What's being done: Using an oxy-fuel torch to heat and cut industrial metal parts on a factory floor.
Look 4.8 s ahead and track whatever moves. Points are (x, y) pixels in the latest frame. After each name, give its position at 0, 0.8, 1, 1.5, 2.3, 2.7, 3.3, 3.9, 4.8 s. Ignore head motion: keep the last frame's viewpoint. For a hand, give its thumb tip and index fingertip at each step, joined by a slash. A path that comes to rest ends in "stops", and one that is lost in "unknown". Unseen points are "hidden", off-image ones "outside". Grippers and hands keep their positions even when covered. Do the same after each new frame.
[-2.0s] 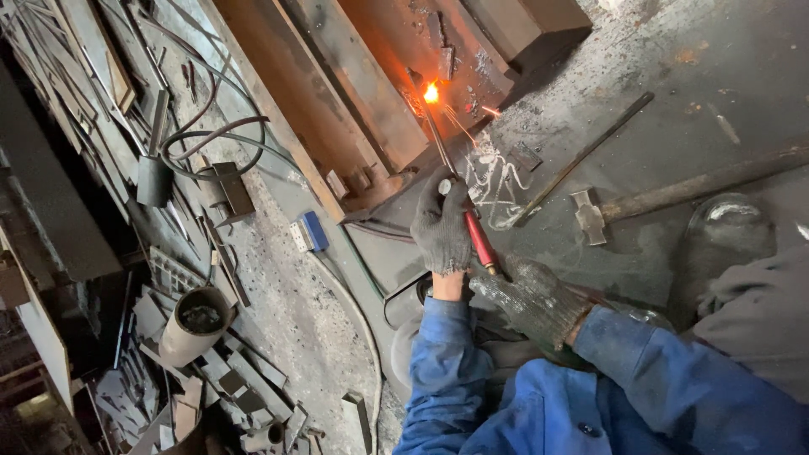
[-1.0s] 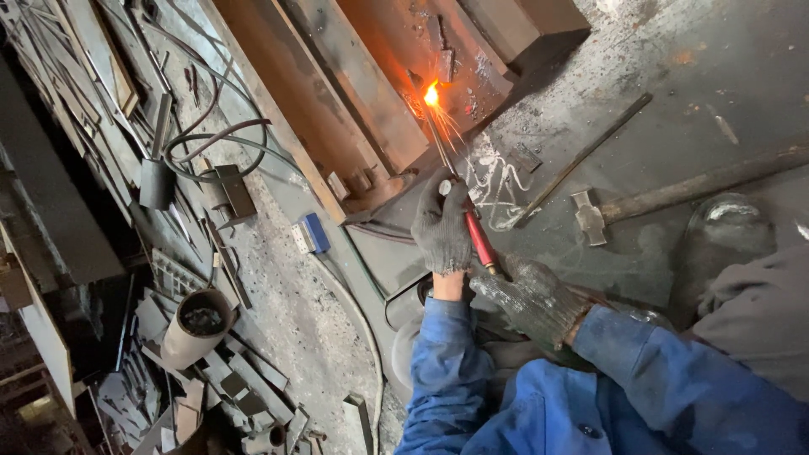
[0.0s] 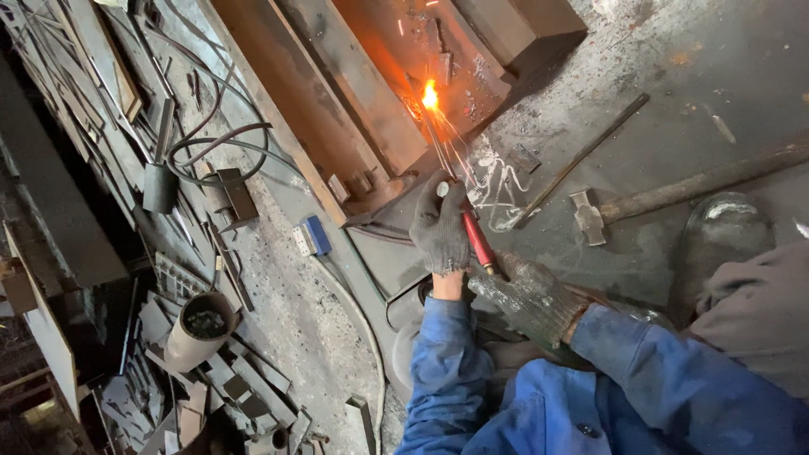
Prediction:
right hand: (471, 278)/(479, 270) (470, 278)/(479, 274) (470, 279)/(480, 275) (471, 278)/(476, 267) (472, 280)/(477, 272) (474, 283)/(473, 265) (478, 283)/(474, 270) stops

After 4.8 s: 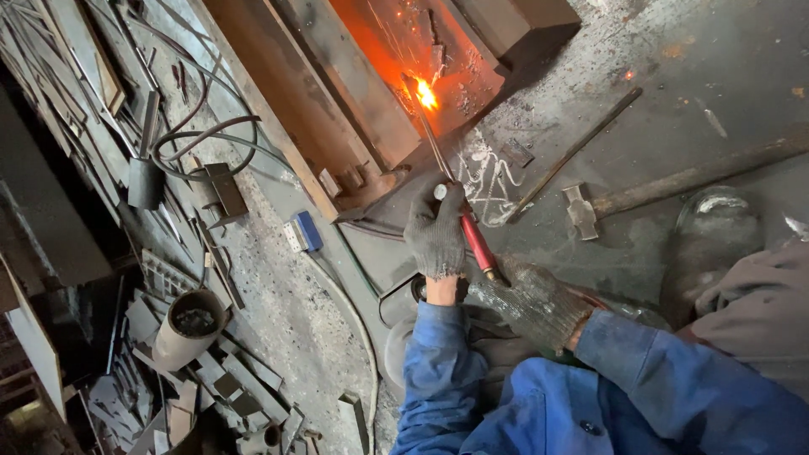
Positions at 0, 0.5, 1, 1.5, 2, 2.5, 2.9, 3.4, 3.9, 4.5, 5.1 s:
right hand: (480, 287)/(484, 275) (478, 287)/(488, 280) (477, 291)/(484, 276) (476, 293)/(484, 279) (476, 293)/(477, 278) (479, 295)/(480, 274) (483, 297)/(485, 275) (480, 295)/(486, 275) (484, 296)/(497, 281) (489, 298)/(496, 277) (498, 301)/(493, 281)

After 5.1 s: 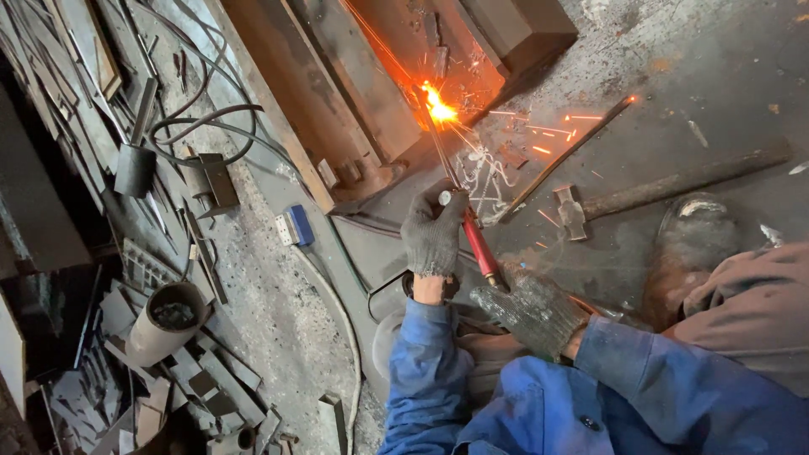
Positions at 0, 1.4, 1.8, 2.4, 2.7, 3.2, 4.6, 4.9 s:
oxy-fuel torch with red handle: (469, 224) (452, 233) (369, 271) (340, 272) (336, 267) (332, 265) (332, 265) (308, 283)
sledgehammer with wooden handle: (660, 188) (660, 188) (669, 189) (640, 205) (584, 197) (469, 110) (428, 82) outside
left hand: (459, 196)/(450, 189) (443, 212)/(421, 187) (382, 266)/(356, 238) (354, 271)/(327, 247) (349, 266)/(319, 237) (350, 270)/(322, 246) (355, 267)/(321, 244) (335, 280)/(293, 255)
right hand: (492, 304)/(487, 285) (483, 327)/(476, 280) (671, 196)/(650, 190) (629, 221)/(626, 186) (576, 193)/(595, 174) (470, 120)/(488, 112) (438, 120)/(455, 106) (489, 115)/(505, 101)

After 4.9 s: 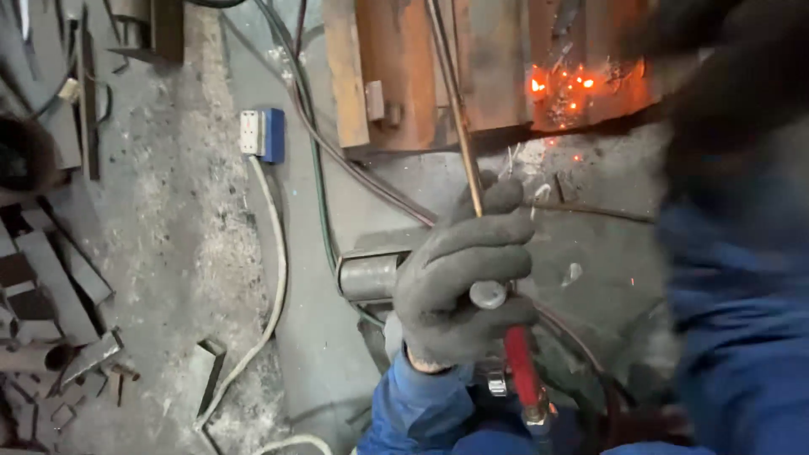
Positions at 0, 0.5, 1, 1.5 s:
oxy-fuel torch with red handle: (502, 297) (509, 295) (503, 276) (518, 304)
sledgehammer with wooden handle: (714, 63) (729, 72) (584, 187) (573, 176)
left hand: (536, 309)/(517, 258) (541, 303)/(523, 256) (532, 289)/(523, 246) (547, 316)/(543, 273)
right hand: (566, 169)/(581, 165) (608, 142)/(622, 121) (560, 215)/(567, 221) (568, 208)/(592, 205)

